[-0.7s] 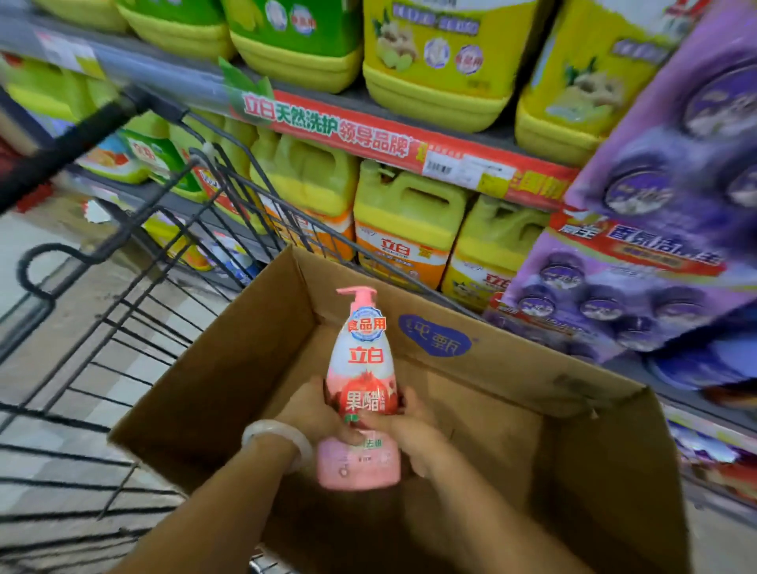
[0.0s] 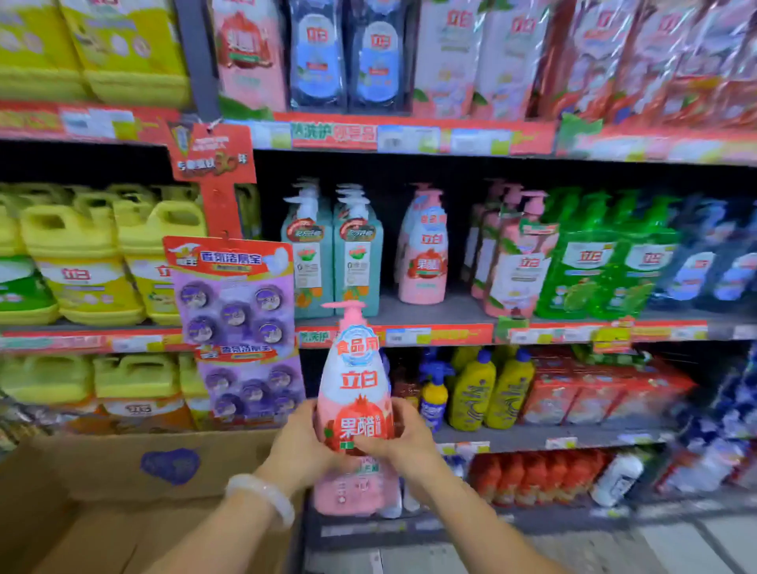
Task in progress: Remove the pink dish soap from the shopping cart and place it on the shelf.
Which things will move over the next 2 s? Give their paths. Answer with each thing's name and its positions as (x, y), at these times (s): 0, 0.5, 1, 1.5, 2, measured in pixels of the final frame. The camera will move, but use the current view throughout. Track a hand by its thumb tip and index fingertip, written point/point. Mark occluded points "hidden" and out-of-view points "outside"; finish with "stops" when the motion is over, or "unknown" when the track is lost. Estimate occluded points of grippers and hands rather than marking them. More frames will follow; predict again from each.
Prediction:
pink dish soap pump bottle: (354, 414) (451, 302) (435, 254) (433, 268) (433, 268)
left hand: (364, 477)/(336, 418) (453, 351)/(431, 301) (444, 284)/(419, 252) (438, 300)/(417, 266) (431, 302)/(416, 269)
right hand: (348, 454)/(374, 411) (449, 337)/(468, 304) (436, 280)/(450, 253) (432, 291)/(446, 267) (432, 287)/(446, 269)

